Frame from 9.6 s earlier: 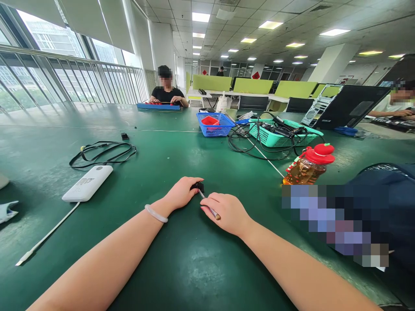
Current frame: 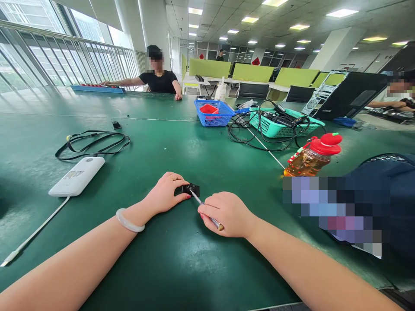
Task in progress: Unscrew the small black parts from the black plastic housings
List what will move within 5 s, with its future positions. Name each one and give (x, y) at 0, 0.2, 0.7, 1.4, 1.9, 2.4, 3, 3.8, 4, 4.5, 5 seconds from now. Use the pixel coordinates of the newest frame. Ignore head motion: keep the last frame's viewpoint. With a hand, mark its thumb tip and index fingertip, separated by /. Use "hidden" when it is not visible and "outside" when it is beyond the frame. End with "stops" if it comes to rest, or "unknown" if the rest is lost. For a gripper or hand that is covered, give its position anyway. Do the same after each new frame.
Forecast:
small silver screwdriver: (207, 211) (207, 212) (207, 212) (207, 212) (206, 212) (202, 211) (206, 207) (208, 204) stops
right hand: (204, 213)/(203, 215) (204, 214)/(204, 217) (204, 215)/(205, 218) (203, 216)/(205, 218) (203, 215)/(205, 217) (204, 216)/(199, 214) (201, 213)/(198, 206) (201, 208)/(200, 200) (202, 205)/(200, 197) stops

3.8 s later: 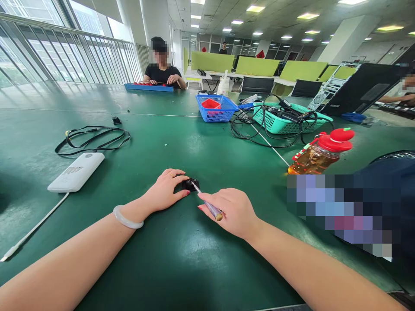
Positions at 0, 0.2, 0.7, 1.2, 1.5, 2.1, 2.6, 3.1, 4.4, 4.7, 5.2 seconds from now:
small silver screwdriver: (208, 202) (209, 200) (209, 199) (209, 199) (206, 201) (206, 203) (206, 201) (211, 196) (213, 193) stops
right hand: (201, 206)/(200, 198) (202, 203)/(200, 195) (202, 201)/(201, 192) (201, 203)/(202, 194) (202, 205)/(197, 197) (201, 206)/(198, 199) (200, 206)/(200, 198) (205, 197)/(203, 191) (208, 193)/(205, 188) stops

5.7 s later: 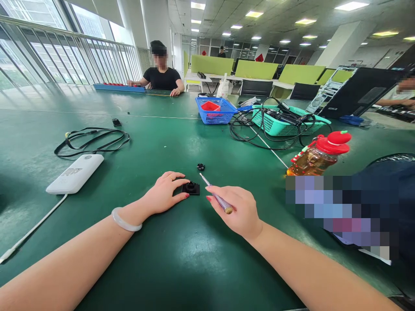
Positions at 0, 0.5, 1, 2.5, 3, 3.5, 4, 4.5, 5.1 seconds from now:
small silver screwdriver: (216, 194) (212, 190) (215, 193) (209, 202) (205, 212) (208, 197) (209, 209) (215, 194) (211, 195)
left hand: (188, 194)/(190, 183) (188, 194)/(189, 184) (188, 196)/(190, 186) (189, 198)/(186, 188) (190, 201)/(188, 190) (191, 201)/(188, 191) (191, 203)/(190, 192) (191, 202)/(188, 192) (190, 192)/(189, 181)
right hand: (211, 195)/(204, 190) (213, 193)/(206, 189) (212, 194)/(208, 196) (203, 202)/(200, 199) (200, 214)/(194, 211) (202, 200)/(204, 197) (201, 211)/(196, 208) (210, 195)/(209, 193) (208, 196)/(204, 195)

